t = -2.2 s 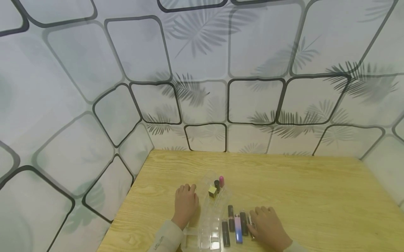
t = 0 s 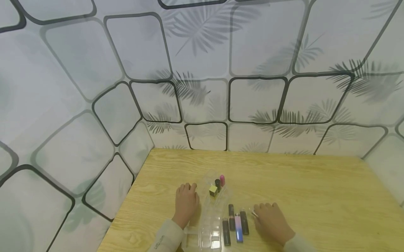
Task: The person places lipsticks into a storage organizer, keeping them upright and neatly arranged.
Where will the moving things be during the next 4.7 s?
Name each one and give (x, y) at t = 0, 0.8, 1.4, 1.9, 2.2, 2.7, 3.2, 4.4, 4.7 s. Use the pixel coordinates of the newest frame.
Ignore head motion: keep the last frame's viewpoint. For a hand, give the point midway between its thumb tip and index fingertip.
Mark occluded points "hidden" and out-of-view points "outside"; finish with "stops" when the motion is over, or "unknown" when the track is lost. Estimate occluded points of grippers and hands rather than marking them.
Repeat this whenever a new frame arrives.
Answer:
slim silver lipstick: (254, 213) (244, 204) (236, 200) (219, 195) (215, 195) (213, 195) stops
right hand: (255, 216) (244, 205) (230, 200) (217, 197) (212, 196) stops

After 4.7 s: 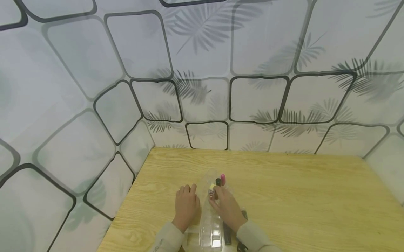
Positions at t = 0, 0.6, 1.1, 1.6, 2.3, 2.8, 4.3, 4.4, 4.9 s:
right hand: (211, 197) (211, 197) (214, 198) (228, 203) (242, 210) (244, 215) stops

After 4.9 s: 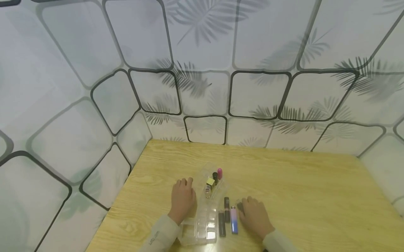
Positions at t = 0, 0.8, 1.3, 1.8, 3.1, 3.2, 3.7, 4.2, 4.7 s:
black lipstick with a shiny end: (241, 208) (240, 207) (240, 207) (234, 200) (211, 196) (210, 196) (207, 197) stops
right hand: (241, 207) (241, 207) (240, 206) (232, 201) (209, 196) (208, 196) (206, 196) stops

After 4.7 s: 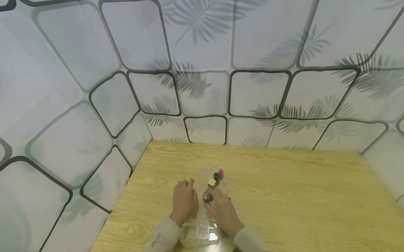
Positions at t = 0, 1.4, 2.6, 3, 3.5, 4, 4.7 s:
pink and blue gradient lipstick: (237, 211) (237, 211) (237, 211) (237, 211) (235, 224) stops
right hand: (205, 199) (207, 202) (235, 210) (235, 214) (236, 215) (238, 213) (240, 213)

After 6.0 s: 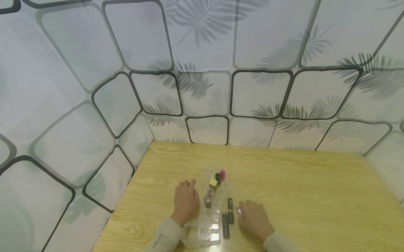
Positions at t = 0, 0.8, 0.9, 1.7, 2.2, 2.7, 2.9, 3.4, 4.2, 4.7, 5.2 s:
pink and blue gradient lipstick: (240, 212) (241, 213) (240, 213) (240, 208) (235, 204) (227, 207) (224, 209) (213, 211) (205, 209) stops
right hand: (240, 211) (243, 216) (244, 216) (240, 208) (234, 206) (225, 207) (222, 209) (212, 212) (204, 210) stops

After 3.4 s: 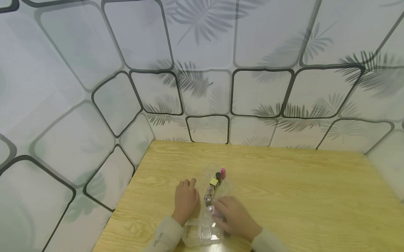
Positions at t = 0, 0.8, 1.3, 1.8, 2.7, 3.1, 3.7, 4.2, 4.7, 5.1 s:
right hand: (212, 211) (204, 210) (204, 210) (204, 211) (205, 210) (206, 210) (209, 211) (220, 212) (232, 208) (230, 208)

